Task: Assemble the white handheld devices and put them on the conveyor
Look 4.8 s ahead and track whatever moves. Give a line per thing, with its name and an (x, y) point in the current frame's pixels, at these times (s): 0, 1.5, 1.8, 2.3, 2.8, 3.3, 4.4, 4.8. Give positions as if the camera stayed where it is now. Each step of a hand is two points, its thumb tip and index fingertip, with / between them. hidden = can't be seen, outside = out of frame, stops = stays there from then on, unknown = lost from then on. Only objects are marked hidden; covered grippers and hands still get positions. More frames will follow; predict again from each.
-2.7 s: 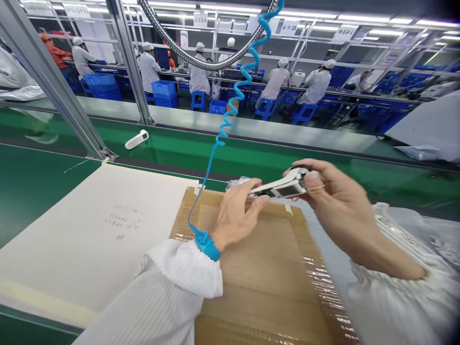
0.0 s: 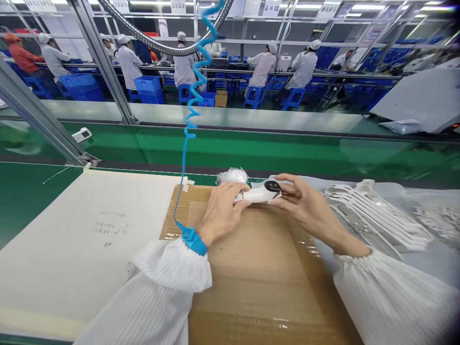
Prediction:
white handheld device body with screen: (259, 196) (310, 169) (309, 170) (225, 156) (179, 142) (140, 136) stops
white plastic front cover: (257, 194) (281, 180) (288, 179) (220, 157) (178, 142) (140, 136) stops
left hand: (247, 201)/(252, 193) (265, 195)/(258, 183) (256, 198)/(250, 188) (203, 168)/(197, 165) (172, 156)/(169, 151) (206, 175)/(209, 172) (196, 161)/(196, 180) (197, 163)/(195, 181)
right hand: (266, 198)/(273, 179) (255, 185)/(254, 190) (272, 174)/(267, 178) (258, 180)/(252, 178) (252, 186)/(252, 180) (251, 187)/(251, 183) (251, 189)/(249, 189) (251, 189)/(250, 189)

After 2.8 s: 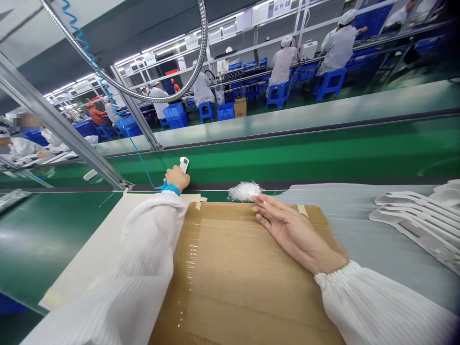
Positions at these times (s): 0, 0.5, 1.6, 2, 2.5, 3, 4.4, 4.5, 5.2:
white handheld device body with screen: (183, 167) (138, 175) stops
white plastic front cover: (183, 167) (138, 175) stops
left hand: (187, 176)/(183, 172) (216, 192)/(219, 189) (203, 180)/(203, 199) (203, 182)/(200, 201) (206, 181)/(201, 201) (215, 195)/(214, 196) stops
right hand: (261, 202)/(260, 196) (260, 203)/(260, 198) (259, 206)/(259, 205) (259, 205)/(259, 205) (260, 206)/(259, 204) (261, 204)/(263, 203) (261, 219)/(265, 203) stops

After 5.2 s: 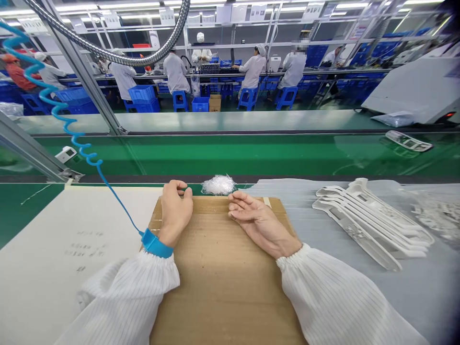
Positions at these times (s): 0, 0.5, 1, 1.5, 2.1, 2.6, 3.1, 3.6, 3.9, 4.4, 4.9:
left hand: (187, 190)/(186, 187) (188, 190)/(187, 188) (189, 190)/(187, 188) (188, 191)/(188, 188) (188, 190)/(187, 188) (190, 190)/(190, 186) (203, 197)/(206, 199) (206, 191)/(204, 198) (211, 200)/(216, 195) (206, 200)/(208, 194) (206, 198)/(208, 193)
right hand: (232, 214)/(235, 196) (230, 214)/(235, 197) (230, 214)/(233, 197) (229, 213)/(232, 197) (228, 213)/(231, 197) (229, 213)/(231, 197) (229, 213)/(232, 198) (230, 212)/(232, 192) (230, 208)/(229, 187) (230, 207)/(231, 194) (232, 210)/(231, 195)

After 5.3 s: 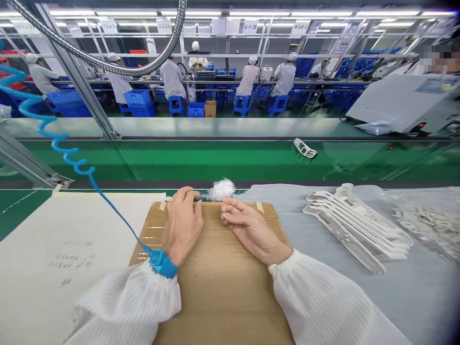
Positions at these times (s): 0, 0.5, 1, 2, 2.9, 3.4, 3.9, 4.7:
white handheld device body with screen: (305, 149) (305, 149) (305, 149) (305, 149) (305, 149) (250, 150) (225, 184) (179, 193)
left hand: (197, 201)/(200, 197) (191, 203)/(201, 197) (193, 203)/(200, 198) (195, 202)/(201, 198) (189, 207)/(202, 197) (189, 205)/(200, 197) (212, 198)/(209, 183) (185, 200)/(187, 198)
right hand: (225, 216)/(224, 202) (225, 216)/(225, 202) (225, 215)/(225, 201) (224, 215)/(225, 202) (234, 198)/(232, 186) (248, 158)/(250, 153) (245, 160)/(243, 157) (199, 191)/(203, 198)

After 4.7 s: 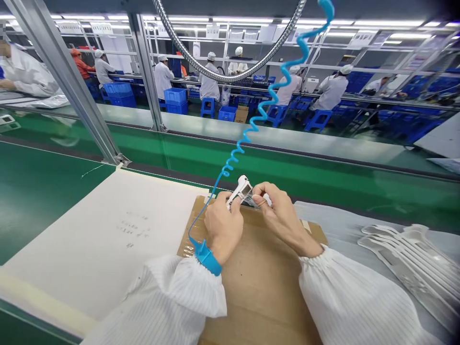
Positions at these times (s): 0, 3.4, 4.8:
white handheld device body with screen: (239, 192) (253, 194) (295, 220)
white plastic front cover: (399, 273) (328, 222) (279, 217)
left hand: (234, 200)/(235, 198) (269, 207)/(255, 200) (281, 233)/(281, 213)
right hand: (255, 194)/(258, 202) (320, 221)/(328, 202) (316, 196)/(295, 202)

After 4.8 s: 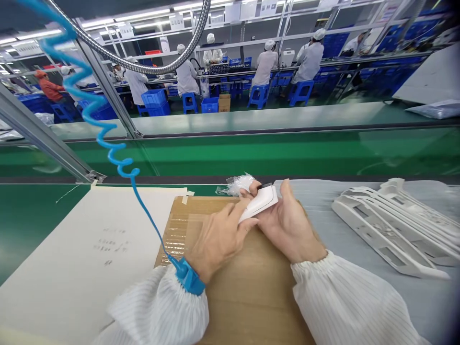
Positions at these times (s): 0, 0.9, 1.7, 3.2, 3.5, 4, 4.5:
white handheld device body with screen: (257, 204) (238, 205) (187, 179) (202, 161) (198, 158) (189, 152) (172, 158)
white plastic front cover: (259, 201) (238, 204) (187, 179) (202, 161) (198, 158) (189, 152) (172, 158)
left hand: (252, 218)/(252, 198) (253, 209)/(253, 192) (194, 183)/(188, 178) (186, 175)/(191, 172) (184, 168)/(186, 164) (193, 163)/(192, 158) (219, 197)/(221, 190)
right hand: (278, 174)/(260, 185) (248, 194)/(244, 198) (256, 186)/(244, 188) (249, 188)/(242, 193) (251, 188)/(244, 194) (251, 189)/(244, 193) (249, 191)/(248, 192)

